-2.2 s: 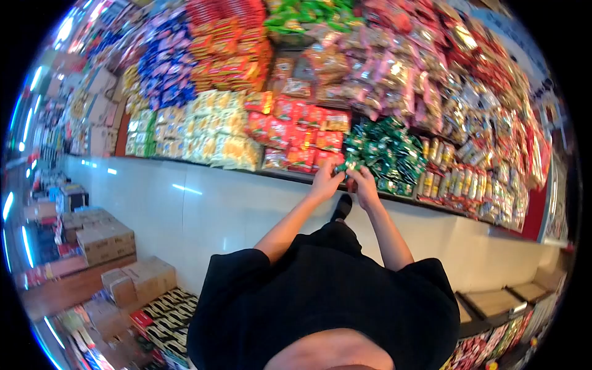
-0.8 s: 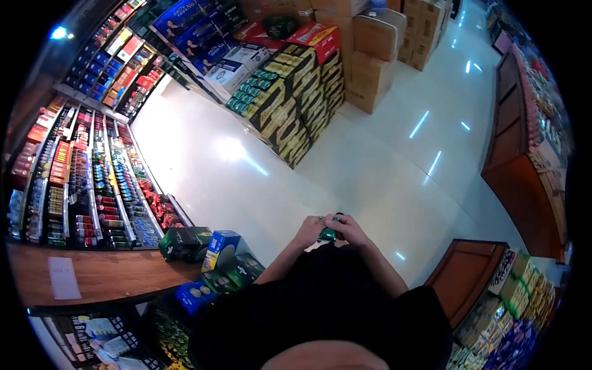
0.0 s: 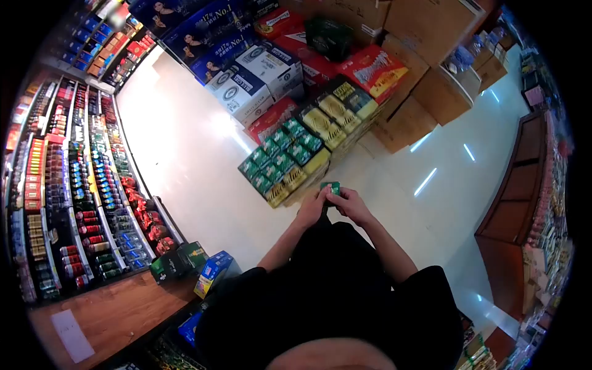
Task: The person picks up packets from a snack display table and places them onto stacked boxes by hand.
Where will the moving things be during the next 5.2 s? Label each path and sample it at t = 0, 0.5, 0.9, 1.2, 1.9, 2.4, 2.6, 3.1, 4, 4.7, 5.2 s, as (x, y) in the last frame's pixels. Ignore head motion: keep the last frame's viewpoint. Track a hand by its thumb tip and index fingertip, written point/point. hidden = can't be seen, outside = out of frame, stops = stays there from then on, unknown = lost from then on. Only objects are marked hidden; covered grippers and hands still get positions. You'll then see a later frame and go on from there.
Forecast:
small green snack packet: (330, 189) (309, 116) (304, 119) stops
left hand: (326, 189)/(332, 197) (307, 114)/(312, 126) (314, 118)/(312, 124) (353, 149)/(351, 151) (361, 360)/(361, 357) outside outside outside outside outside outside
right hand: (329, 194)/(332, 201) (311, 114)/(315, 115) (308, 112)/(314, 112) (350, 153)/(355, 154) (353, 345)/(357, 343) outside outside outside outside outside outside

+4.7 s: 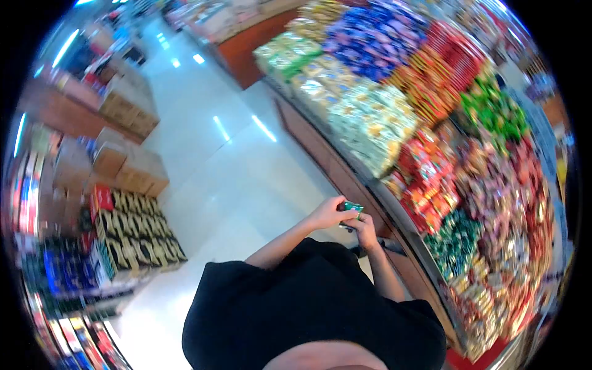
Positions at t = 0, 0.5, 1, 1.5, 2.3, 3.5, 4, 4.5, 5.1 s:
small green snack packet: (351, 211) (186, 241) (130, 230) (99, 234) (88, 239) (89, 236) hidden hidden hidden
left hand: (355, 214)/(346, 210) (203, 235)/(211, 243) (147, 226)/(154, 230) (111, 232)/(115, 232) (96, 239)/(101, 237) (107, 216)/(110, 220) (152, 233)/(153, 237) (244, 251)/(240, 249) (348, 279)/(342, 272)
right hand: (346, 220)/(343, 220) (206, 244)/(211, 246) (147, 232)/(151, 233) (113, 232)/(118, 230) (96, 236)/(99, 235) (115, 216)/(117, 218) (159, 227)/(161, 230) (248, 250)/(251, 251) (361, 277)/(359, 276)

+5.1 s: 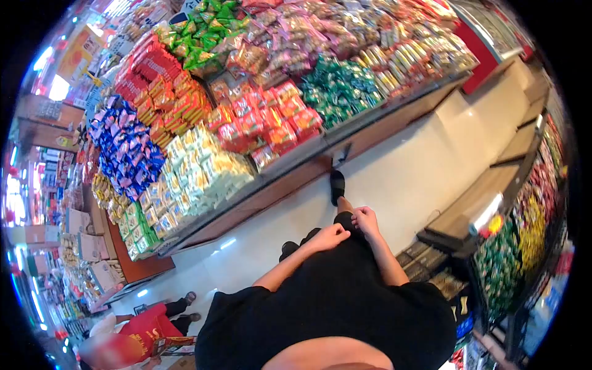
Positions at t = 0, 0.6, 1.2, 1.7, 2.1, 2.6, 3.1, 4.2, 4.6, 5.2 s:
small green snack packet: hidden (314, 91) (320, 86) (308, 90) (291, 97) (299, 111) (294, 153) outside outside outside
left hand: (349, 233)/(342, 236) (331, 101)/(324, 104) (323, 85)/(317, 87) (308, 87)/(301, 96) (291, 98)/(286, 108) (300, 114)/(302, 125) (275, 151)/(295, 165) outside outside outside
right hand: (355, 211)/(353, 212) (316, 95)/(318, 85) (323, 91)/(324, 85) (317, 91)/(310, 87) (298, 99)/(288, 95) (293, 109)/(301, 111) (285, 151)/(289, 157) outside outside outside

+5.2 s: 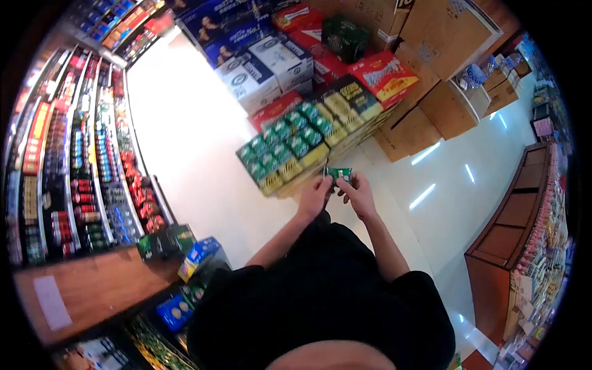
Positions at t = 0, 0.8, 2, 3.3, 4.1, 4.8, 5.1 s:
small green snack packet: (339, 175) (316, 100) hidden hidden hidden hidden hidden
left hand: (329, 178)/(332, 189) (323, 108)/(316, 98) (370, 367)/(370, 367) outside outside outside outside
right hand: (341, 178)/(345, 181) (321, 100)/(326, 98) (367, 348)/(356, 343) outside outside outside outside

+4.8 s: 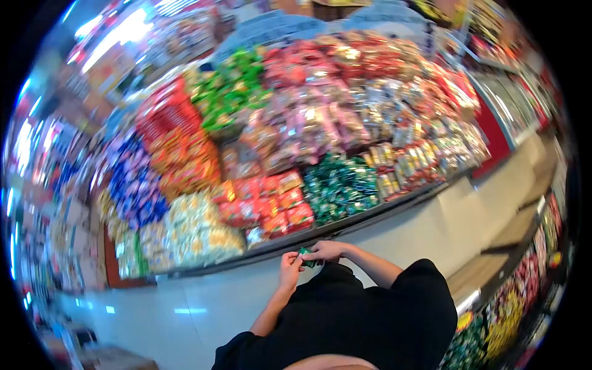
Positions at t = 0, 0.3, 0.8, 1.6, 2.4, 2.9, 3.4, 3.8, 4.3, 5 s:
small green snack packet: (307, 256) (251, 325) outside outside outside outside outside outside hidden hidden
left hand: (301, 255)/(298, 254) (241, 326)/(249, 327) outside outside outside outside outside outside outside outside
right hand: (304, 259)/(317, 262) (246, 331)/(254, 331) outside outside outside outside outside outside outside outside

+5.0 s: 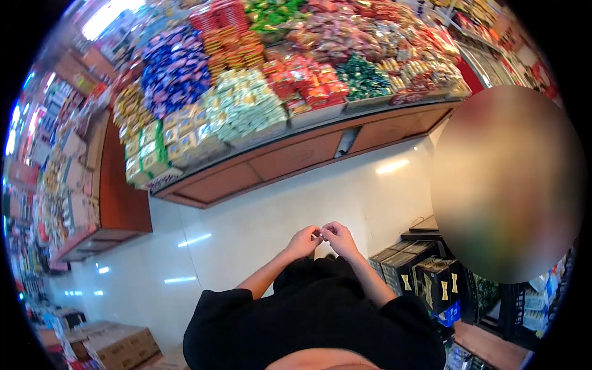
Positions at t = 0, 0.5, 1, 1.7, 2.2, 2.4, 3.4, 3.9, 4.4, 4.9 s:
small green snack packet: hidden hidden hidden hidden (372, 68) (373, 64) (338, 215) (280, 335) outside outside
left hand: (322, 238)/(320, 234) (366, 160)/(366, 159) (382, 104)/(377, 100) (374, 70)/(368, 63) (377, 67)/(372, 67) (377, 64)/(372, 67) (339, 215)/(347, 210) (281, 337)/(285, 325) outside outside
right hand: (323, 231)/(324, 230) (367, 154)/(367, 159) (390, 94)/(390, 97) (374, 62)/(377, 61) (370, 65)/(370, 68) (371, 61)/(372, 66) (341, 208)/(345, 208) (280, 328)/(283, 321) outside outside

